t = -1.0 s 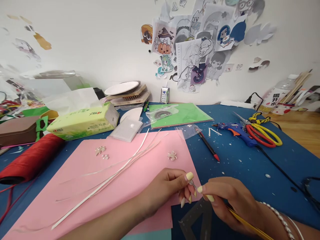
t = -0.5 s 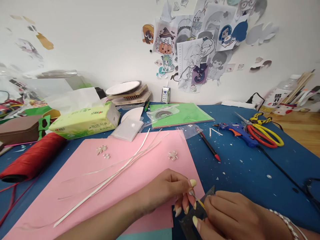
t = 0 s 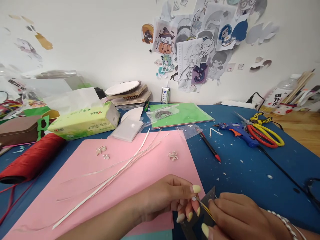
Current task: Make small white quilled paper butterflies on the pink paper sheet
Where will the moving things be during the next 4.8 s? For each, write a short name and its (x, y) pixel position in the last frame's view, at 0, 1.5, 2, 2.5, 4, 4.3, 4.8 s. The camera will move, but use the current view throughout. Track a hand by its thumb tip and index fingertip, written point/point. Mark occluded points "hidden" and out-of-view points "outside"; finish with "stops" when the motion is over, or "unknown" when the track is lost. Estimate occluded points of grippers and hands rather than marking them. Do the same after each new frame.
yellow tweezers: (209, 213) hidden (214, 209) (213, 206) (214, 214) stops
small white quilled paper coil: (194, 197) (200, 196) (200, 196) (200, 194) (197, 193) stops
left hand: (201, 186)/(199, 209) (200, 201)/(196, 199) (200, 195)/(195, 199) (199, 192)/(195, 197) (205, 200)/(202, 195) stops

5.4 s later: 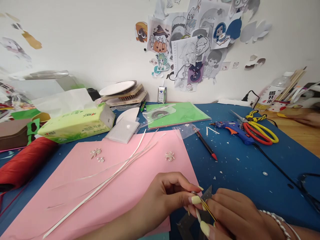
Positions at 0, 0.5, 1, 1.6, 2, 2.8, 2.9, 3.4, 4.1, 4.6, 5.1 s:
yellow tweezers: (210, 213) (209, 210) (208, 207) (211, 201) (208, 205) (204, 203) (204, 203) (204, 203) (251, 196) (214, 196) (209, 204)
left hand: (201, 198)/(199, 194) (199, 195)/(199, 193) (199, 192)/(197, 192) (197, 195)/(196, 191) (198, 198)/(198, 195) (198, 191)/(194, 193) (199, 191)/(192, 194) (197, 187)/(191, 193) (203, 196)/(194, 201) (199, 195)/(195, 192) (197, 197)/(196, 193)
right hand: (213, 218)/(209, 234) (217, 215)/(209, 231) (213, 213)/(205, 224) (227, 222)/(215, 224) (212, 220)/(211, 229) (206, 214)/(197, 218) (204, 212)/(200, 220) (205, 206)/(202, 220) (226, 175)/(217, 180) (223, 208)/(214, 214) (215, 226)/(201, 221)

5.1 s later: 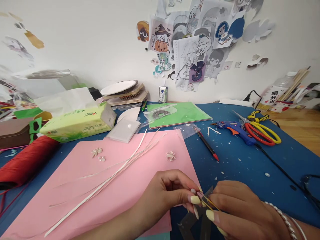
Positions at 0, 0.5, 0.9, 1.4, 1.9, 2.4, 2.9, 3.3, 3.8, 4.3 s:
yellow tweezers: (211, 205) (208, 206) (210, 208) (209, 207) (210, 209) (209, 212) (209, 211) (220, 196) (215, 207) (211, 213)
small white quilled paper coil: (193, 191) (193, 192) (193, 192) (193, 191) (193, 191) (192, 193) (193, 200) (193, 198) (192, 195) (195, 199)
left hand: (199, 197)/(198, 193) (199, 198)/(201, 196) (197, 192)/(202, 198) (194, 189)/(201, 205) (197, 193)/(197, 201) (199, 196)/(202, 208) (199, 195)/(202, 217) (203, 196)/(201, 225) (204, 202)/(205, 209) (203, 207)/(208, 212)
right hand: (217, 227)/(203, 221) (215, 224)/(203, 221) (212, 211)/(201, 221) (206, 214)/(203, 223) (209, 212)/(201, 221) (212, 215)/(202, 228) (219, 226)/(206, 230) (222, 198)/(222, 215) (230, 218)/(220, 215) (226, 232)/(214, 227)

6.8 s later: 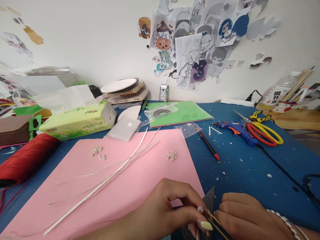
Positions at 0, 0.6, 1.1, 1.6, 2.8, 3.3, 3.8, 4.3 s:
yellow tweezers: (220, 227) (220, 226) (237, 220) (232, 182) (224, 178) (228, 162) (223, 166) (223, 166)
small white quilled paper coil: (200, 209) (199, 204) (197, 200) (197, 199) (202, 196) (197, 169) (195, 175) (193, 176)
left hand: (208, 221)/(207, 223) (208, 209)/(208, 221) (204, 203)/(204, 215) (204, 203)/(205, 213) (205, 198)/(210, 210) (190, 171)/(191, 178) (188, 168)/(190, 181) (187, 166)/(191, 178)
right hand: outside (228, 237)/outside (233, 213)/(222, 212) (207, 170)/(199, 177) (206, 167)/(195, 171) (209, 153)/(200, 156) (204, 157)/(197, 164) (203, 158)/(195, 163)

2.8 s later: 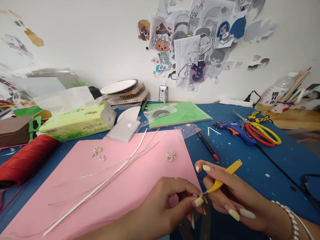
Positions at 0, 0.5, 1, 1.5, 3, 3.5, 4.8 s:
yellow tweezers: (222, 178) (226, 162) (221, 166) (221, 166) (229, 184) (227, 188) (210, 172)
small white quilled paper coil: (201, 195) (196, 169) (193, 175) (192, 176) (191, 182) stops
left hand: (203, 198)/(209, 209) (188, 171)/(190, 178) (187, 168)/(188, 181) (186, 166)/(190, 178) (177, 156)/(182, 169) (181, 171)/(181, 182) (184, 165)/(187, 173)
right hand: (204, 167)/(193, 171) (207, 153)/(199, 156) (203, 158)/(196, 165) (201, 158)/(194, 164) (198, 176)/(194, 175) (197, 187)/(191, 178) (197, 178)/(192, 180)

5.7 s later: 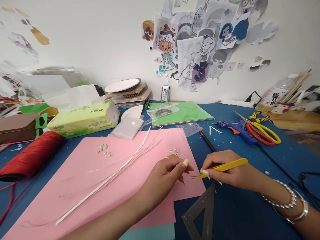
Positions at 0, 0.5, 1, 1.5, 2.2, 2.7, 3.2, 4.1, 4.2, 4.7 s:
yellow tweezers: (222, 168) (227, 158) (221, 164) (220, 160) (218, 155) (220, 161) (220, 162) (230, 138) (230, 138) (227, 141)
small white quilled paper coil: (193, 177) (195, 178) (198, 179) (196, 174) (194, 168) (198, 176) (197, 175) (198, 137) (200, 135) (201, 139)
left hand: (189, 160)/(194, 175) (190, 161)/(194, 177) (190, 162)/(194, 179) (191, 166)/(195, 175) stops
right hand: (204, 173)/(203, 176) (216, 168)/(211, 165) (213, 175)/(207, 172) (211, 171)/(206, 168) (208, 162)/(203, 162) (212, 172)/(205, 169) (212, 173)/(206, 170) (218, 138)/(212, 136) (215, 139)/(211, 137) (214, 142)/(210, 141)

